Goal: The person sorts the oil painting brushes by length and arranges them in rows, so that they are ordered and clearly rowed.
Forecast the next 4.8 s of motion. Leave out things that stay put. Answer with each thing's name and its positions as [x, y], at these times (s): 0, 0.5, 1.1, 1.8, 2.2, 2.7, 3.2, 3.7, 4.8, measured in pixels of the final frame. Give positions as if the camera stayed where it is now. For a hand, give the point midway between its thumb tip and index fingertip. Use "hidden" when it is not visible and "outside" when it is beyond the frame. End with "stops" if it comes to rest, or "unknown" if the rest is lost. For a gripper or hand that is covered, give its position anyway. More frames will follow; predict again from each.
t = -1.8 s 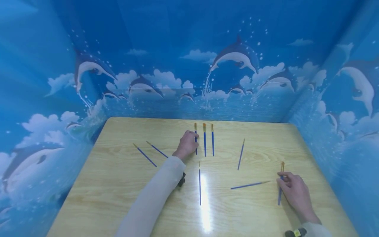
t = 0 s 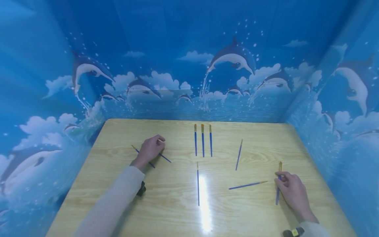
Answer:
thin blue paintbrush: [143, 156] [143, 156] [143, 156] [135, 159] [131, 161] [129, 161] [131, 162] [147, 165] [188, 184]
left hand: [163, 142] [150, 148] [142, 157] [135, 160] [131, 159] [129, 162] [133, 162] [149, 165] [192, 184]

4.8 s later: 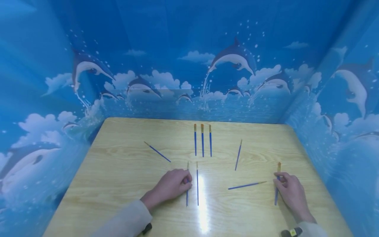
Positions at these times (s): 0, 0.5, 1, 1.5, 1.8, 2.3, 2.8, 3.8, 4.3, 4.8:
left hand: [191, 184] [195, 184] [195, 184] [190, 176] [182, 169] [167, 153] [157, 147] [156, 152] stops

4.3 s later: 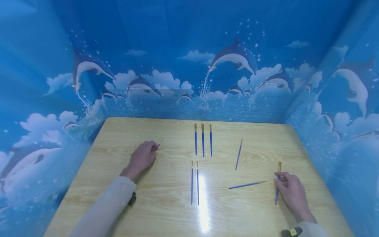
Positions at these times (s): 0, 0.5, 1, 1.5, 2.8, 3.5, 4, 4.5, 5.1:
thin blue paintbrush: [153, 152] [153, 153] [153, 153] [152, 153] [167, 161] [183, 179] [185, 181] stops
left hand: [155, 150] [156, 151] [155, 152] [154, 151] [169, 159] [186, 177] [189, 180] stops

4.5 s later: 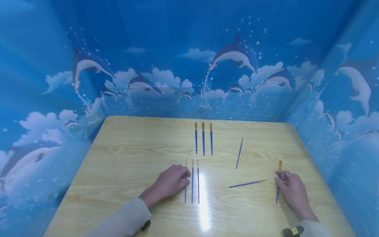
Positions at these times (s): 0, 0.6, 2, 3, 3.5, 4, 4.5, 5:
blue wide-tipped paintbrush: [278, 182] [280, 181] [280, 173] [239, 155] [216, 146] [203, 142] [196, 139] [192, 136]
right hand: [277, 175] [279, 174] [278, 169] [236, 151] [213, 144] [200, 142] [194, 139] [188, 138]

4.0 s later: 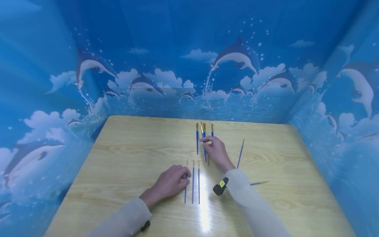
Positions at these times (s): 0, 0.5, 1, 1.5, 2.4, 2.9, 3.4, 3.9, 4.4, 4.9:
blue wide-tipped paintbrush: [204, 142] [198, 139] [193, 137] stops
right hand: [201, 142] [195, 140] [189, 138] [188, 140] [187, 138] [197, 141] [211, 149] [229, 159] [243, 170] [245, 179]

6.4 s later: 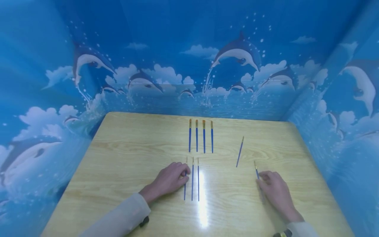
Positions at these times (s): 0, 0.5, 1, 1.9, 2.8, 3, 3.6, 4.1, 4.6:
thin blue paintbrush: [259, 181] [262, 179] [262, 180] [244, 178] [219, 178] [215, 178] [205, 179] stops
right hand: [259, 177] [261, 179] [260, 180] [241, 176] [216, 176] [211, 176] [202, 177] stops

